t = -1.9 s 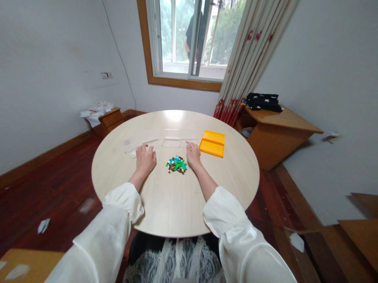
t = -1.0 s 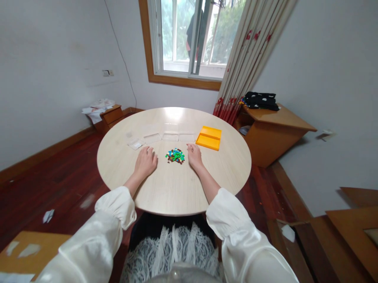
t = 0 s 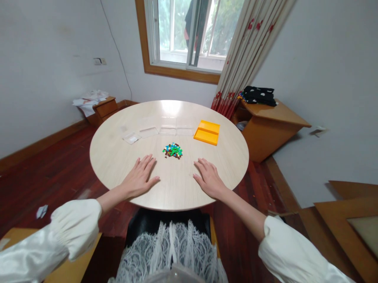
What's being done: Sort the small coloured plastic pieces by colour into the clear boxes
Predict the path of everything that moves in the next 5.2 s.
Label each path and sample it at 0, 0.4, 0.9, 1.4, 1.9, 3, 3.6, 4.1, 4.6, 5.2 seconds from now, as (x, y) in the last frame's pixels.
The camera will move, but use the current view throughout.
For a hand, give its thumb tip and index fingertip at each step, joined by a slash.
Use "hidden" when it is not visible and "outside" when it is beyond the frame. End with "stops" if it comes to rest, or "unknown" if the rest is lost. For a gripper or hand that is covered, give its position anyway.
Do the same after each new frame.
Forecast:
dark brown plastic piece: hidden hidden hidden hidden hidden hidden hidden (174, 141) (174, 131) (178, 129)
left hand: (158, 178)/(156, 161) (158, 178)/(155, 158) (157, 169)/(151, 146) (159, 167)/(150, 143) (158, 166)/(155, 152) (159, 165)/(155, 153) (151, 136)/(146, 140) (159, 136)/(155, 140) (168, 135)/(166, 138) (168, 139)/(173, 139)
right hand: (195, 174)/(193, 164) (191, 175)/(194, 156) (189, 166)/(196, 145) (185, 162)/(194, 140) (184, 165)/(188, 150) (185, 162)/(188, 149) (180, 146)/(175, 142) (177, 145)/(173, 144) (174, 140)/(172, 135) (177, 135)/(177, 133)

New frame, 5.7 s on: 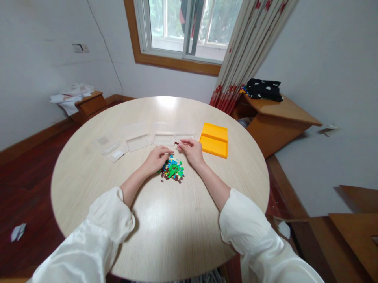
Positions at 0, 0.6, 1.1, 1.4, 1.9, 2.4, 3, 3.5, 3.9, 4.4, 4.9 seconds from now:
dark brown plastic piece: (177, 143) (170, 149) (173, 143) (181, 138) (179, 144) stops
small blue plastic piece: hidden hidden hidden hidden hidden hidden hidden hidden (170, 149) (161, 147) hidden
left hand: (168, 155)/(174, 155) (169, 150)/(170, 152) (169, 149)/(169, 153) (168, 149)/(169, 153) (164, 148)/(165, 146) (164, 152)/(163, 143) (160, 148)/(160, 141) (159, 148)/(162, 147) (167, 152)/(169, 150) (160, 148)/(161, 147) (156, 146)/(156, 140)
right hand: (177, 143)/(179, 142) (171, 152)/(171, 150) (176, 146)/(173, 144) (186, 141)/(181, 140) (181, 146)/(178, 144) (178, 147)/(176, 148) (175, 157)/(168, 158) (174, 157)/(169, 159) (172, 151)/(170, 150) (175, 152)/(171, 151) (174, 159)/(170, 160)

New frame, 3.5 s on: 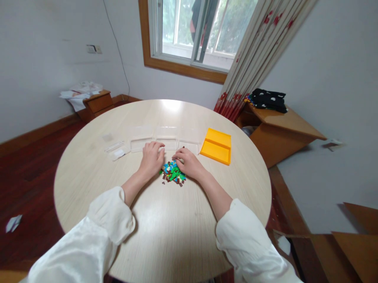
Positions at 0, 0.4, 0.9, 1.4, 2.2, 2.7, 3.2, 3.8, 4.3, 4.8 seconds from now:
small blue plastic piece: hidden (174, 151) (165, 148) hidden hidden hidden (160, 148) stops
small blue plastic piece: hidden hidden hidden hidden hidden (176, 153) (175, 154) (174, 153) (161, 144) (162, 146)
left hand: (162, 149)/(165, 148) (170, 154)/(172, 152) (164, 149)/(165, 148) (159, 147)/(160, 141) (156, 154)/(154, 153) (155, 145)/(158, 145) (159, 144)/(163, 143) (169, 153)/(173, 154) (158, 145)/(160, 147) (157, 145)/(157, 147)
right hand: (177, 159)/(171, 161) (176, 153)/(174, 152) (178, 154)/(174, 153) (176, 161)/(172, 162) (178, 155)/(174, 155) (177, 155)/(172, 154) (180, 155)/(176, 154) (177, 154)/(176, 155) (178, 157)/(173, 158) (176, 162)/(173, 165)

